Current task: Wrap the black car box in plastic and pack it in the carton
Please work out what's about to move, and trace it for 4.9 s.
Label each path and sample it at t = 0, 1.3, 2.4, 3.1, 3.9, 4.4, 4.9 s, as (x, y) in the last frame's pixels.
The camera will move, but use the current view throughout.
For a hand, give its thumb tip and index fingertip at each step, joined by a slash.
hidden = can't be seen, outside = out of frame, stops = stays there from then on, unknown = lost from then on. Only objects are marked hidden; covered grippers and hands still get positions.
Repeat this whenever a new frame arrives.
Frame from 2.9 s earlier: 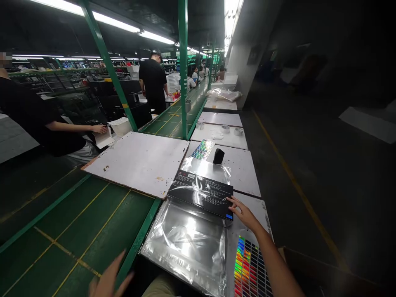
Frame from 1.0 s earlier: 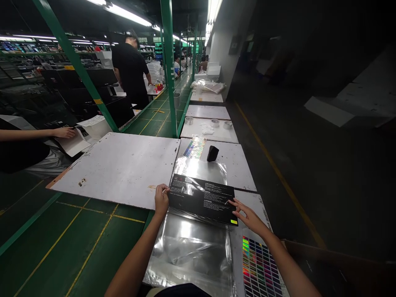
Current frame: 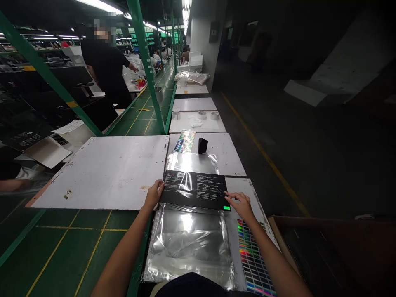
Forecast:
left hand: (164, 184)/(164, 185) (164, 183)/(164, 185) (175, 186)/(173, 179) (165, 183)/(164, 184) (167, 187)/(166, 185) (164, 191)/(164, 192) (163, 198)/(163, 199)

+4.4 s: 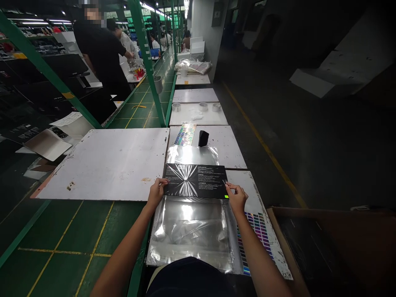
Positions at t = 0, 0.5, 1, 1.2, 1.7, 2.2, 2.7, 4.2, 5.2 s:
left hand: (165, 183)/(165, 184) (164, 190)/(164, 191) (159, 199)/(159, 201) (159, 203)/(159, 204) (157, 187)/(158, 187) (162, 179)/(163, 179) (163, 179)/(162, 179) (164, 179)/(163, 180) (168, 180)/(169, 173)
right hand: (228, 185)/(229, 189) (228, 185)/(230, 189) (224, 185)/(226, 190) (224, 185)/(226, 190) (226, 187)/(226, 189) (226, 186)/(224, 187) (224, 184)/(226, 189) (224, 183)/(229, 187) (208, 187)/(206, 177)

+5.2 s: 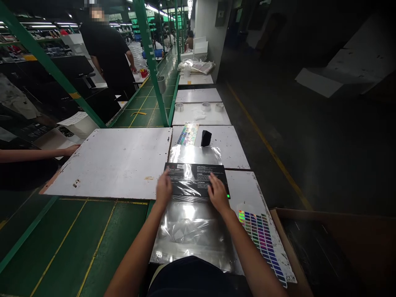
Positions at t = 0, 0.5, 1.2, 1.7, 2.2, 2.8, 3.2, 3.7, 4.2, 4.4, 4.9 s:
black car box: (195, 182) (196, 180) (210, 173) (208, 193) (208, 193) (207, 189) (207, 190) (206, 188) (211, 185) (251, 193) outside
clear plastic wrap: (193, 185) (196, 182) (209, 174) (208, 193) (207, 193) (207, 189) (206, 190) (206, 188) (211, 185) (250, 193) outside
left hand: (171, 178)/(172, 171) (169, 175)/(163, 170) (171, 178)/(171, 171) (179, 184)/(177, 179) (179, 188)/(177, 187) (176, 183)/(177, 186) (184, 176)/(176, 181) (177, 179)/(176, 182) (180, 187)/(177, 184) (206, 189)/(202, 180) (375, 232)/(347, 217)
right hand: (210, 186)/(208, 176) (230, 175)/(221, 178) (256, 182)/(241, 179) (238, 189)/(240, 183) (237, 200)/(239, 202) (238, 190)/(235, 194) unknown

